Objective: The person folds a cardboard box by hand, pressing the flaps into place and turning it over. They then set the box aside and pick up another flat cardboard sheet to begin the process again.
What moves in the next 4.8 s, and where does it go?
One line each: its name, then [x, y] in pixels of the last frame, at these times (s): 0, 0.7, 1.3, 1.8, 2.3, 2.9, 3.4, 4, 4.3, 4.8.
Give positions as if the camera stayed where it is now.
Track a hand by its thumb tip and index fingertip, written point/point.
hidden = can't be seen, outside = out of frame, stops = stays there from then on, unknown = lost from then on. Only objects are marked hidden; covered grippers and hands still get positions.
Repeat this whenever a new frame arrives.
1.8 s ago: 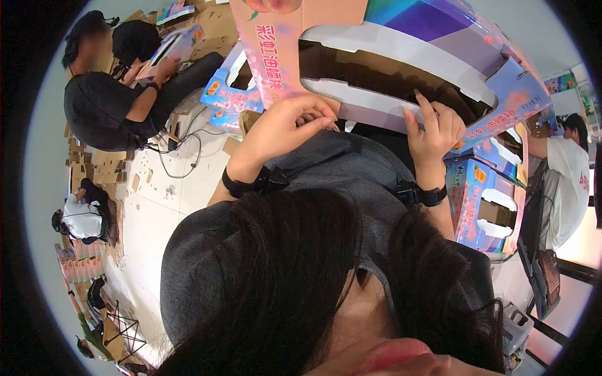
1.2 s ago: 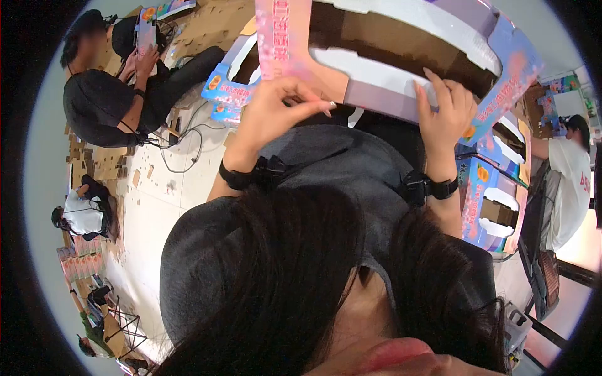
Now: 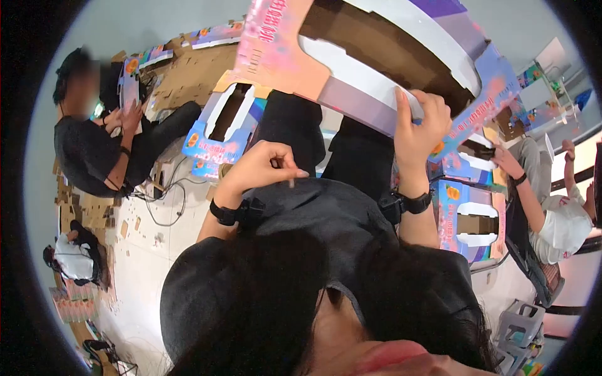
colorful peach-print cardboard box: [381, 56] [386, 34] [384, 44] [374, 53] [369, 53] [409, 73] [392, 72] [370, 72] [376, 81] [448, 58]
left hand: [297, 169]/[294, 174] [346, 130]/[300, 71] [360, 129]/[316, 73] [341, 122]/[316, 71] [306, 112]/[291, 64] [319, 134]/[295, 58] [311, 132]/[287, 68] [304, 102]/[296, 79] [298, 83]/[292, 59] [301, 97]/[306, 86]
right hand: [395, 92]/[408, 94] [412, 64]/[400, 68] [390, 72]/[380, 72] [383, 78]/[388, 85] [420, 106]/[426, 86] [417, 145]/[411, 105] [418, 135]/[411, 105] [363, 124]/[372, 98] [368, 113]/[395, 108] [436, 61]/[444, 72]

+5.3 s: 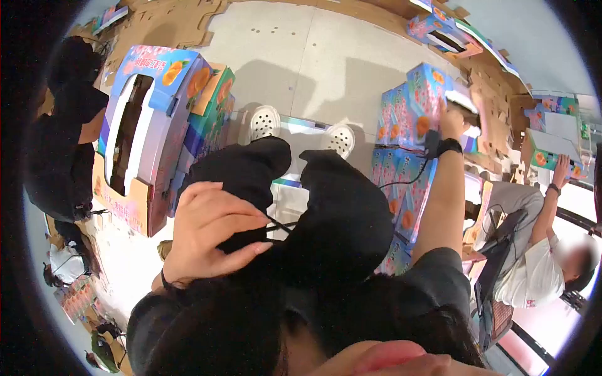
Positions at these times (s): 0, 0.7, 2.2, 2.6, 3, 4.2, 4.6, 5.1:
colorful peach-print cardboard box: [442, 105] [443, 119] [449, 217] [449, 217] hidden hidden hidden hidden
colorful peach-print cardboard box: [149, 132] [149, 132] [141, 129] [128, 88] [272, 179] [274, 181] [289, 205] [290, 262]
left hand: [259, 243]/[259, 223] [260, 235]/[259, 212] [154, 193]/[106, 170] [143, 229]/[89, 218] [197, 315]/[161, 315] [270, 350]/[271, 358] outside outside
right hand: [438, 101]/[446, 113] [411, 120]/[439, 114] [302, 237]/[311, 219] [324, 271]/[325, 270] [350, 375]/outside [311, 327]/[333, 335] [305, 343]/[318, 359] [306, 374]/outside

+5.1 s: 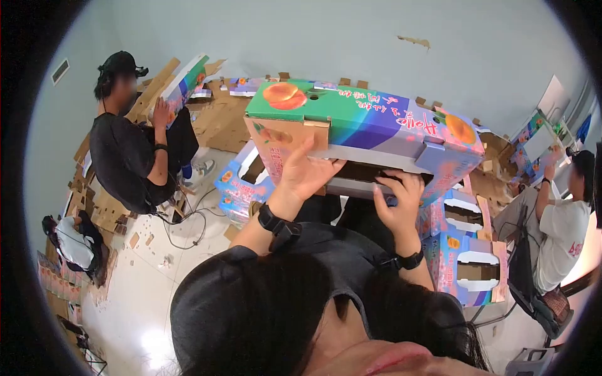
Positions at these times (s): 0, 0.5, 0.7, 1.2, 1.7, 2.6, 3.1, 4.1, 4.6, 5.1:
colorful peach-print cardboard box: [362, 141] [371, 143] [369, 149] [377, 142] [376, 135] [369, 128] [388, 136] [420, 138] [411, 140] [427, 154]
left hand: [309, 136]/[330, 122] [306, 157]/[330, 132] [323, 173]/[346, 150] [372, 213]/[379, 207] [357, 185]/[360, 171] [332, 183]/[299, 119] [338, 183]/[321, 129] [326, 188]/[319, 145] [348, 177]/[332, 145] [360, 189]/[347, 154]
right hand: [377, 187]/[383, 181] [444, 169]/[463, 148] [433, 165]/[456, 145] [450, 161]/[470, 151] [458, 171]/[479, 154] [418, 176]/[415, 172] [413, 185]/[422, 170] [425, 179]/[428, 173] [430, 171]/[454, 165] [377, 185]/[394, 189]

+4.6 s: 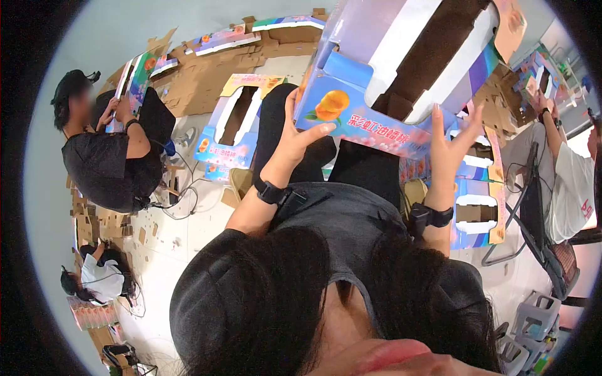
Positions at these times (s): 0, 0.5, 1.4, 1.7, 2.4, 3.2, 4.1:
colorful peach-print cardboard box: [409, 70] [433, 89] [393, 77] [434, 54] [448, 69] [445, 90] [445, 90]
left hand: [330, 127]/[305, 87] [348, 140]/[326, 96] [328, 108]/[330, 104] [324, 104]/[312, 84] [355, 126]/[357, 120] [304, 98]/[302, 86] unknown
right hand: [437, 109]/[467, 102] [370, 133]/[392, 135] [373, 125]/[386, 95] [412, 81]/[427, 64] [426, 63]/[439, 70] [403, 109]/[406, 97] unknown

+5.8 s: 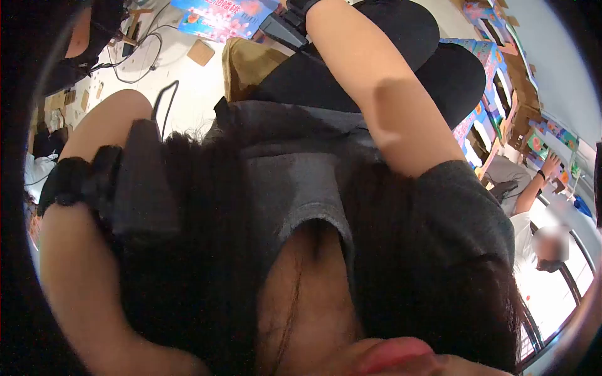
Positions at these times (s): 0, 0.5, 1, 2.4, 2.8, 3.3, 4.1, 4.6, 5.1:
colorful peach-print cardboard box: [226, 9] [226, 9] [226, 9] outside outside hidden [537, 50] [535, 60] [536, 71]

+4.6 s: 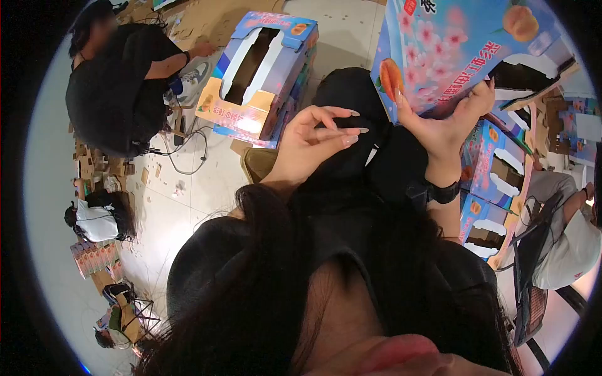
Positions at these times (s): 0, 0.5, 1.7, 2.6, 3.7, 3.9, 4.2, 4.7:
colorful peach-print cardboard box: [470, 56] [480, 71] [509, 57] [479, 35] [413, 41] [411, 36] stops
left hand: [344, 143]/[333, 128] [354, 144]/[357, 116] [405, 140]/[378, 31] [400, 126]/[359, 18] [275, 89]/[260, 48] [274, 86]/[258, 46] [272, 85]/[260, 49] [270, 85]/[252, 52]
right hand: [394, 97]/[463, 71] [402, 101]/[470, 77] [395, 106]/[478, 85] [530, 113]/[511, 96] [508, 152]/[503, 129] [506, 148]/[500, 123] stops

